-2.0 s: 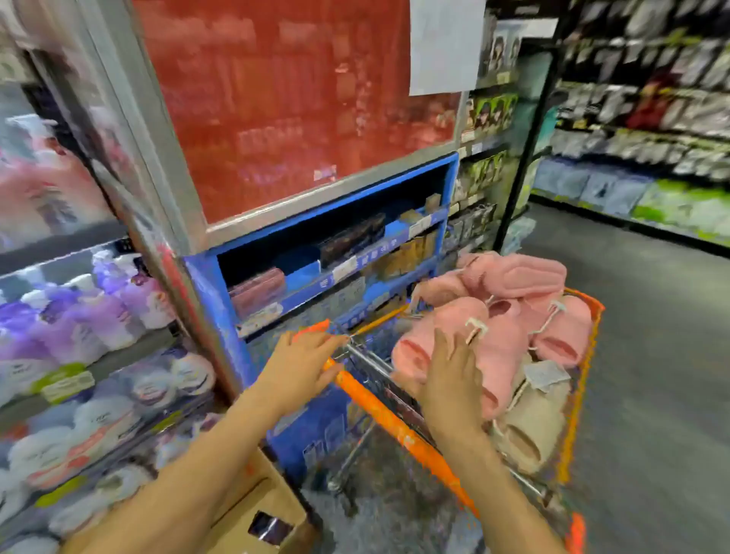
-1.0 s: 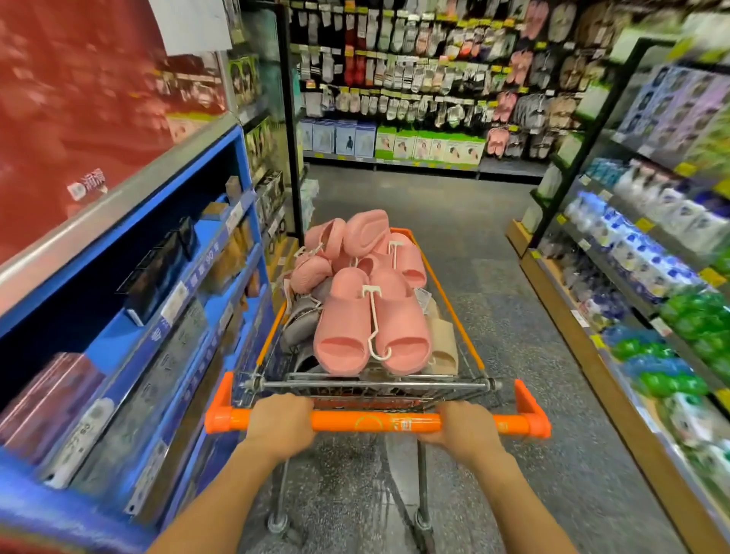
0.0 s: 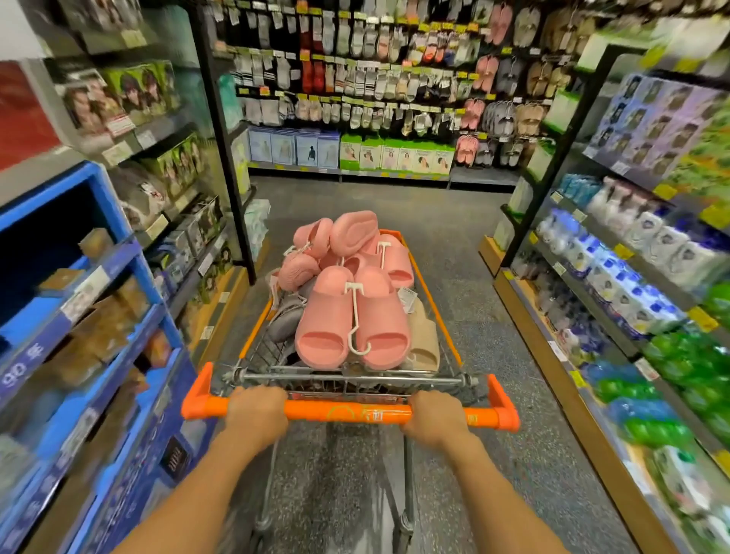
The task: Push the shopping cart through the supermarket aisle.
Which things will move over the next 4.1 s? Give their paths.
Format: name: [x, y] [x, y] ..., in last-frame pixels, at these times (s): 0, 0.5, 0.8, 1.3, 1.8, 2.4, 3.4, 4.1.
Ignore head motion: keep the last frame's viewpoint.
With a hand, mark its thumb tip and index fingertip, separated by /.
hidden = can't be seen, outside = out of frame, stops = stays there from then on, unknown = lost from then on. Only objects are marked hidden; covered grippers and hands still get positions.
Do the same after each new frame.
shopping cart with orange handle: [351, 354] [385, 279] [397, 250] [419, 207] [427, 177] [443, 156] [487, 140] [530, 143]
left hand: [285, 412]/[280, 407] [333, 289]/[331, 290] [355, 250]/[353, 251] [390, 197]/[387, 199] [400, 163]/[399, 161] [418, 139]/[417, 140] [463, 121]/[462, 121] [506, 119]/[506, 121]
right hand: [407, 422]/[415, 422] [417, 304]/[425, 306] [429, 264]/[433, 265] [446, 207]/[451, 203] [443, 171]/[447, 174] [453, 145]/[455, 147] [484, 125]/[486, 128] [523, 126]/[525, 129]

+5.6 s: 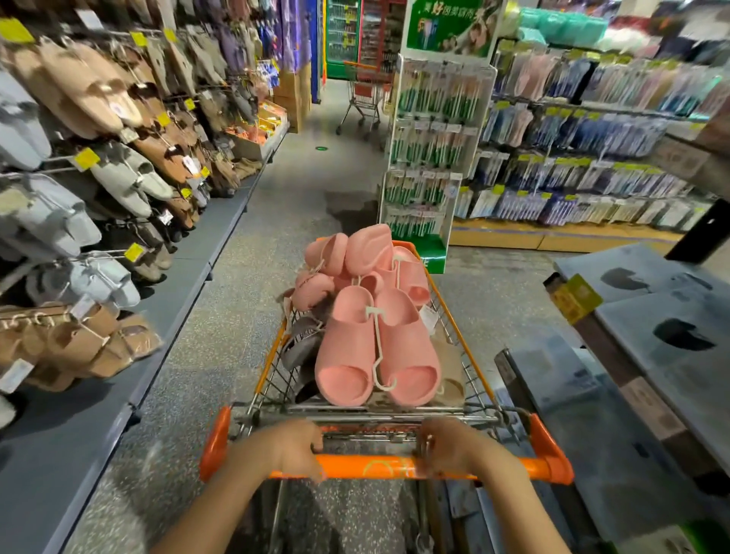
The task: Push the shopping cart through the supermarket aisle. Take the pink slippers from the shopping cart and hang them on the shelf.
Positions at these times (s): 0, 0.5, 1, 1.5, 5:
shopping cart with orange handle: [374, 388] [366, 365] stops
pair of pink slippers: [378, 346] [367, 343] [371, 346] [354, 293] hidden
left hand: [324, 468]/[313, 455] [368, 306]/[374, 284] [392, 340]/[396, 333] [363, 284]/[363, 280] unknown
right hand: [421, 464]/[417, 443] [385, 368]/[417, 374] [387, 377]/[396, 378] [395, 297]/[399, 279] unknown

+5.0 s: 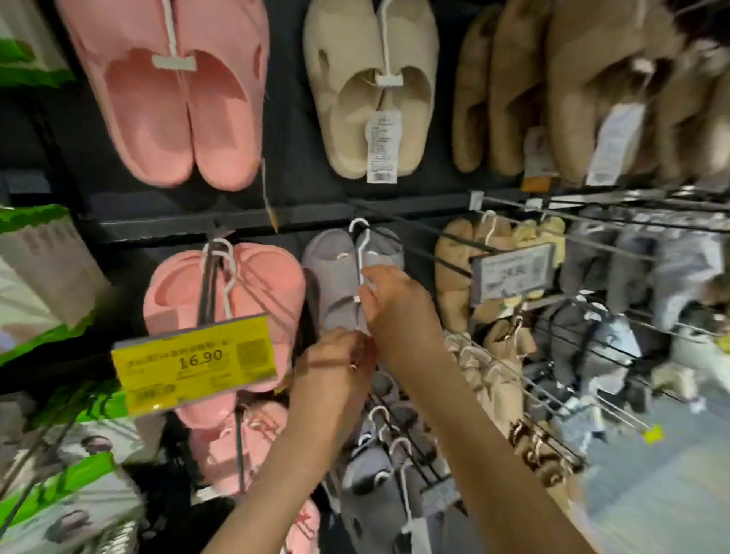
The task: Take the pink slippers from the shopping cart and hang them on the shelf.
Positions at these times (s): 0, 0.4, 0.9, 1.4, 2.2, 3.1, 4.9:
left hand: [366, 348]/[369, 369] outside unknown
right hand: [364, 285]/[364, 279] outside unknown

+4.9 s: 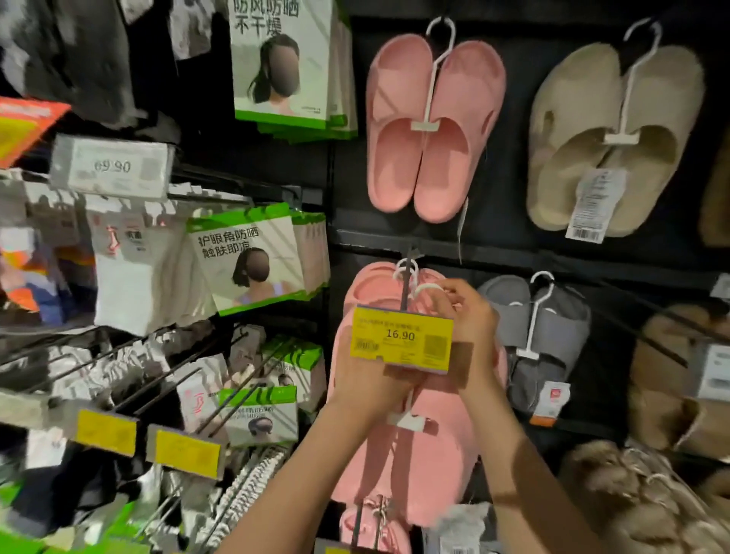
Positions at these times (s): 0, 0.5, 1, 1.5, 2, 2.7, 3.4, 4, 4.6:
pair of pink slippers: [408, 411] [372, 377] [382, 381] hidden hidden hidden hidden hidden hidden
left hand: [419, 356]/[409, 370] [380, 349]/[368, 367] [402, 363]/[394, 366] unknown

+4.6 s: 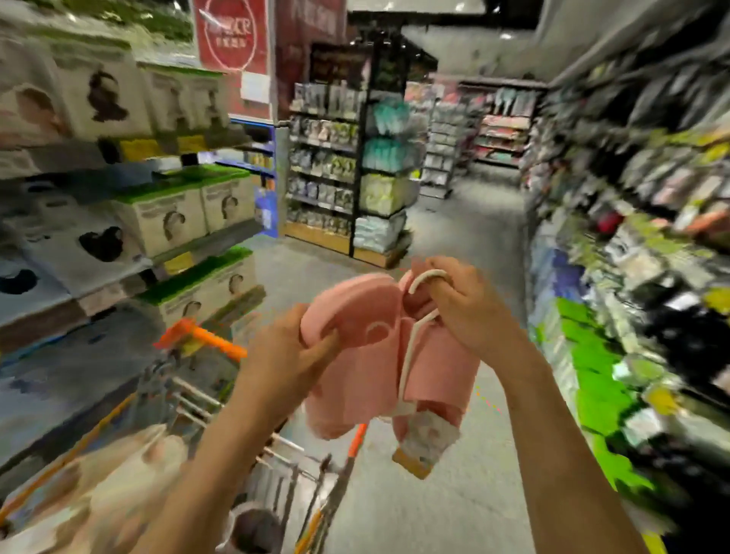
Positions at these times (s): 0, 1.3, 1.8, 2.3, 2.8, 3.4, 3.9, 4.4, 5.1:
pair of pink slippers: [390, 360] outside outside outside outside outside outside outside outside
left hand: [344, 329]/[335, 324] outside outside outside outside outside outside outside outside
right hand: [416, 270]/[411, 290] outside outside outside outside outside outside outside [169, 502]/[128, 503]

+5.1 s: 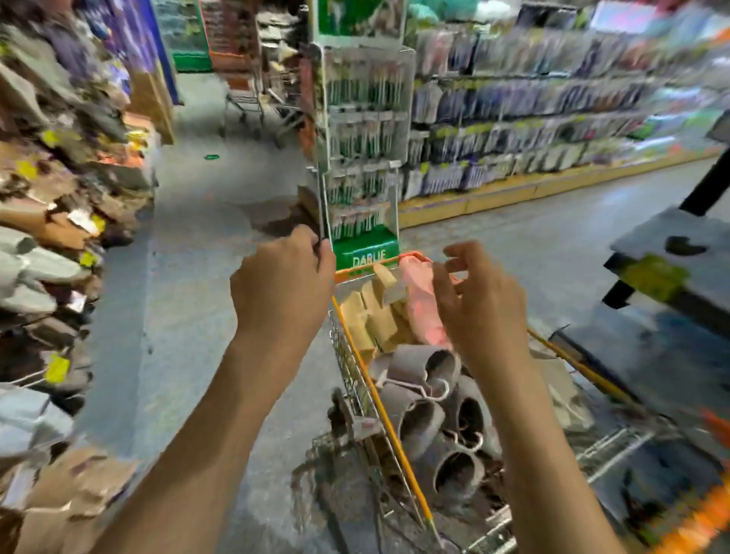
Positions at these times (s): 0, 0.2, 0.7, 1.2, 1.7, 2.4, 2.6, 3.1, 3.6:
pair of pink slippers: [422, 299] [422, 299] [422, 299] [432, 292] [433, 301] [435, 257] [450, 224] [473, 457] hidden
left hand: [323, 234]/[313, 237] [357, 207]/[350, 211] [402, 226]/[401, 224] [433, 265]/[436, 259] [455, 299]/[460, 294] [440, 257]/[444, 263] [453, 230]/[465, 233] [505, 400]/[539, 447] unknown
right hand: [434, 260]/[444, 250] [462, 247]/[469, 240] [472, 261]/[478, 263] [459, 308]/[462, 309] [460, 324]/[468, 324] [473, 260]/[475, 258] [493, 206]/[498, 208] unknown

